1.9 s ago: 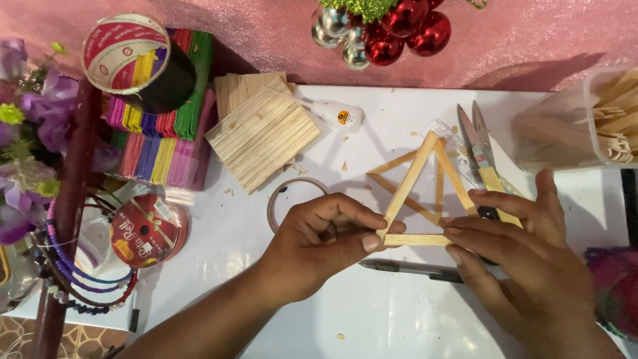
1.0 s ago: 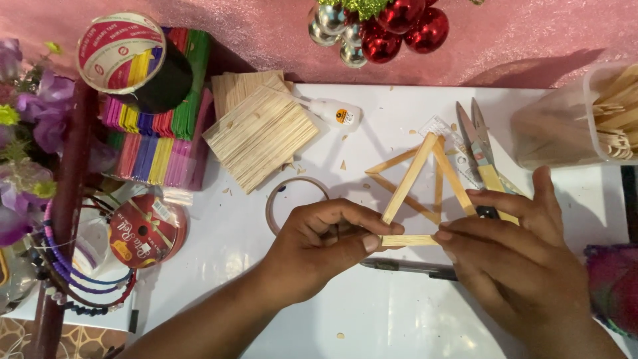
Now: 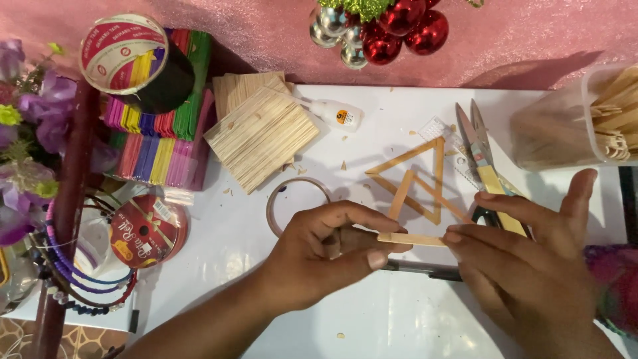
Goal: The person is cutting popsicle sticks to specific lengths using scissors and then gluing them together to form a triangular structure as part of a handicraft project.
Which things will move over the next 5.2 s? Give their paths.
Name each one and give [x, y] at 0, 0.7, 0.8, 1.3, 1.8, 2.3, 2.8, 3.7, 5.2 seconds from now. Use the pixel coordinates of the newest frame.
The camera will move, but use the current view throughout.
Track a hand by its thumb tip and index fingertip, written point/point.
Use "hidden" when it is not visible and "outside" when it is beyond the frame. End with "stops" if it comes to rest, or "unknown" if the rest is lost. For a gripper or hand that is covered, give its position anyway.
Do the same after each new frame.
popsicle stick triangle: [424, 217] [413, 270] [413, 270] [397, 262] [391, 273] [393, 274] [410, 261] [420, 251] [411, 235]
left hand: [382, 259]/[388, 231] [387, 249]/[391, 242] [388, 251]/[390, 224] [385, 244]/[385, 235] [396, 249]/[393, 236] [400, 264]/[397, 263] [389, 258]/[385, 252] [371, 237]/[366, 229] [361, 255]/[356, 249]
right hand: [456, 245]/[450, 242] [450, 267]/[435, 249] [446, 267]/[432, 250] [466, 254]/[445, 232] [447, 262]/[440, 247] [435, 273]/[428, 251] [463, 268]/[456, 254] [486, 247]/[486, 238] [479, 261]/[475, 245]

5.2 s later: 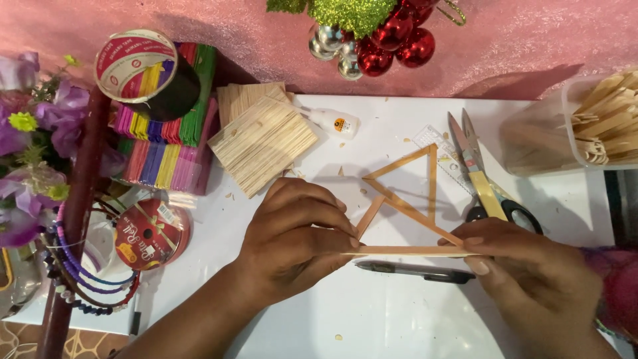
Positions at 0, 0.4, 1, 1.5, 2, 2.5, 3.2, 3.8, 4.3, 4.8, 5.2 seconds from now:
popsicle stick triangle: [407, 234] [416, 200] [374, 219] [385, 259] [365, 319] [398, 279] [399, 270] [371, 293] [375, 282] [414, 288] [415, 295]
left hand: [359, 251]/[354, 246] [375, 258]/[345, 219] [395, 263]/[390, 251] [402, 288]/[405, 253] [402, 280]/[402, 287] [404, 273]/[399, 273] [409, 268]/[405, 258] [382, 298]/[389, 303] [383, 302]/[387, 297] [415, 290]/[411, 283] [392, 266]/[390, 286]
right hand: [472, 260]/[468, 244] [468, 249]/[469, 242] [428, 276]/[428, 254] [436, 270]/[429, 256] [417, 272]/[421, 274] [418, 306]/[417, 269] [431, 282]/[429, 264] [420, 340]/[412, 326] [421, 327]/[420, 314] [427, 292]/[427, 280] [409, 291]/[418, 283]

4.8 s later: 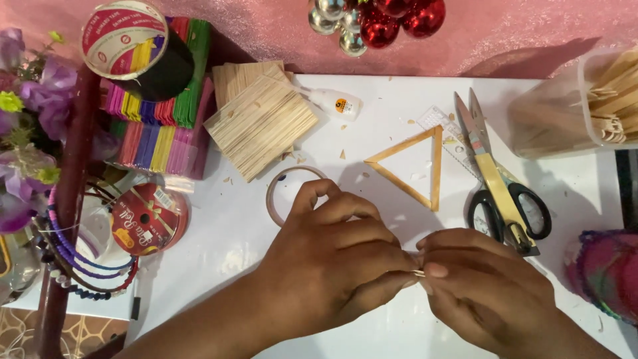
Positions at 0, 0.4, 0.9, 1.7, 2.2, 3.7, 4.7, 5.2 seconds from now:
popsicle stick triangle: [417, 272] [417, 280] [308, 184] [301, 203] [347, 219] [370, 224] stops
small white glue bottle: [335, 104] [335, 104] [335, 104] [334, 101] [510, 184] [569, 278] [550, 276] [549, 278]
left hand: [418, 274]/[413, 267] [394, 250]/[392, 270] [303, 196]/[300, 193] [298, 196]/[301, 198] [332, 207]/[332, 221] [343, 207]/[333, 235] stops
right hand: [430, 277]/[430, 264] [411, 276]/[421, 267] [474, 203]/[470, 191] [340, 122]/[341, 94] [503, 202]/[513, 166] [535, 272]/[541, 284] [560, 253]/[533, 275] [548, 276]/[525, 269]

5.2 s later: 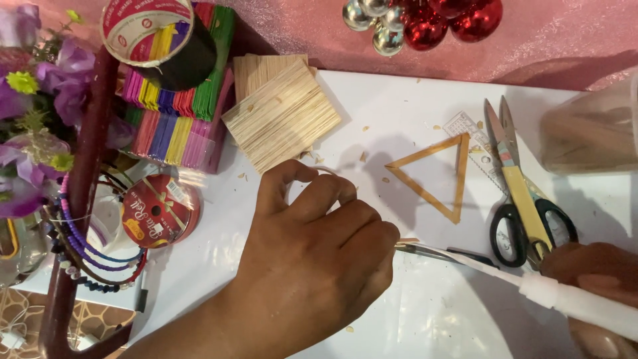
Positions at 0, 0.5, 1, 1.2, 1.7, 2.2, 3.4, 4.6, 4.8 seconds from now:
popsicle stick triangle: [405, 242] [402, 245] [408, 263] [410, 266] [410, 266] [408, 237] [427, 259] [430, 258] [434, 251]
small white glue bottle: [578, 303] [616, 289] [631, 198] [632, 196] [624, 216] [520, 232] [480, 271] [492, 269] [524, 265]
left hand: [374, 220]/[369, 248] [373, 222]/[372, 248] [421, 251]/[402, 272] [420, 254]/[402, 278] [393, 242]/[394, 264] [415, 237]/[412, 253] [420, 240]/[410, 253] [435, 251]/[416, 249] [417, 250]/[401, 241]
right hand: [574, 299]/[546, 288] [597, 254]/[599, 286] outside/[621, 198] outside/[623, 193] outside/[616, 200] [500, 251]/[523, 222] [429, 266]/[433, 255] [455, 262]/[457, 257] [469, 254]/[481, 253]

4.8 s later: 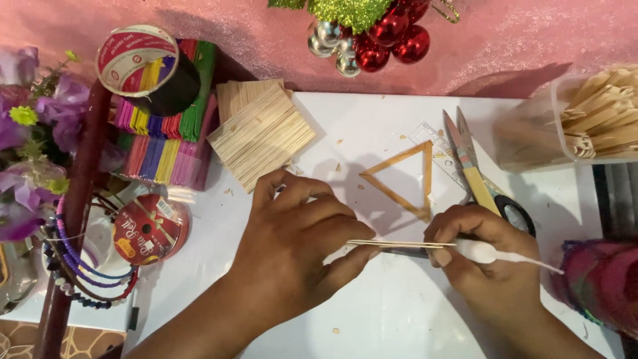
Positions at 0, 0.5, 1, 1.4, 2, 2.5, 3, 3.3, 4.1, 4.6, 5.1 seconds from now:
popsicle stick triangle: [399, 244] [397, 242] [402, 235] [396, 233] [393, 228] [387, 225] [414, 185] [407, 175] [353, 227] [349, 199] [289, 185]
small white glue bottle: [477, 251] [500, 243] [503, 231] [501, 223] [495, 222] [491, 225] [510, 207] [492, 217] [450, 239] [433, 185] hidden
left hand: [380, 243]/[366, 236] [360, 244]/[350, 239] [356, 233]/[347, 221] [361, 229]/[351, 222] [359, 224]/[353, 217] [352, 215]/[336, 226] [368, 235]/[360, 192] [343, 203]/[342, 186] [350, 208]/[344, 205] [330, 207]/[330, 193] [269, 170]/[262, 173]
right hand: [432, 247]/[442, 245] [452, 240]/[463, 244] [454, 237]/[466, 233] [457, 233]/[465, 228] [452, 224]/[459, 223] [448, 222]/[451, 219] [474, 199]/[476, 199] [454, 208]/[457, 203] [412, 242]/[414, 236] [431, 192]/[425, 187] [333, 138]/[329, 115]

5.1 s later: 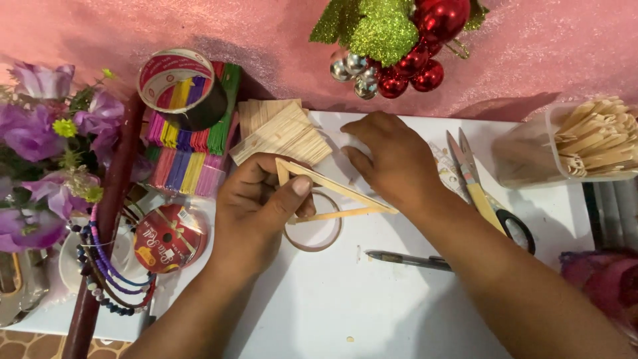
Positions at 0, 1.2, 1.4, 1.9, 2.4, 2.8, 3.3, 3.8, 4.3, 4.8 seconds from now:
popsicle stick triangle: [321, 195] [382, 286] [385, 277] [384, 266] [379, 263] [379, 268] [377, 260] [383, 285] [386, 289] [388, 292]
black-handled scissors: [480, 195] [480, 195] [480, 195] [480, 195] [484, 205] [484, 207] [477, 241] [428, 276] [422, 276] [421, 275]
yellow utility knife: [483, 204] [483, 204] [483, 204] [489, 213] [443, 249] [413, 231] stops
left hand: [304, 182]/[296, 184] [397, 276]/[404, 264] [389, 258]/[402, 233] [377, 239]/[375, 229] [373, 234]/[370, 225] [373, 236]/[374, 223] [374, 232]/[370, 226] [385, 243]/[383, 235] [389, 247]/[383, 242] [390, 245]/[381, 244]
right hand: [350, 154]/[346, 132] [405, 274]/[412, 270] [473, 237]/[475, 220] [498, 245]/[496, 206] [481, 240]/[486, 230] [478, 251]/[488, 236] [469, 292]/[463, 240] [455, 344]/[415, 288] [449, 338]/[415, 291] [444, 333]/[414, 295]

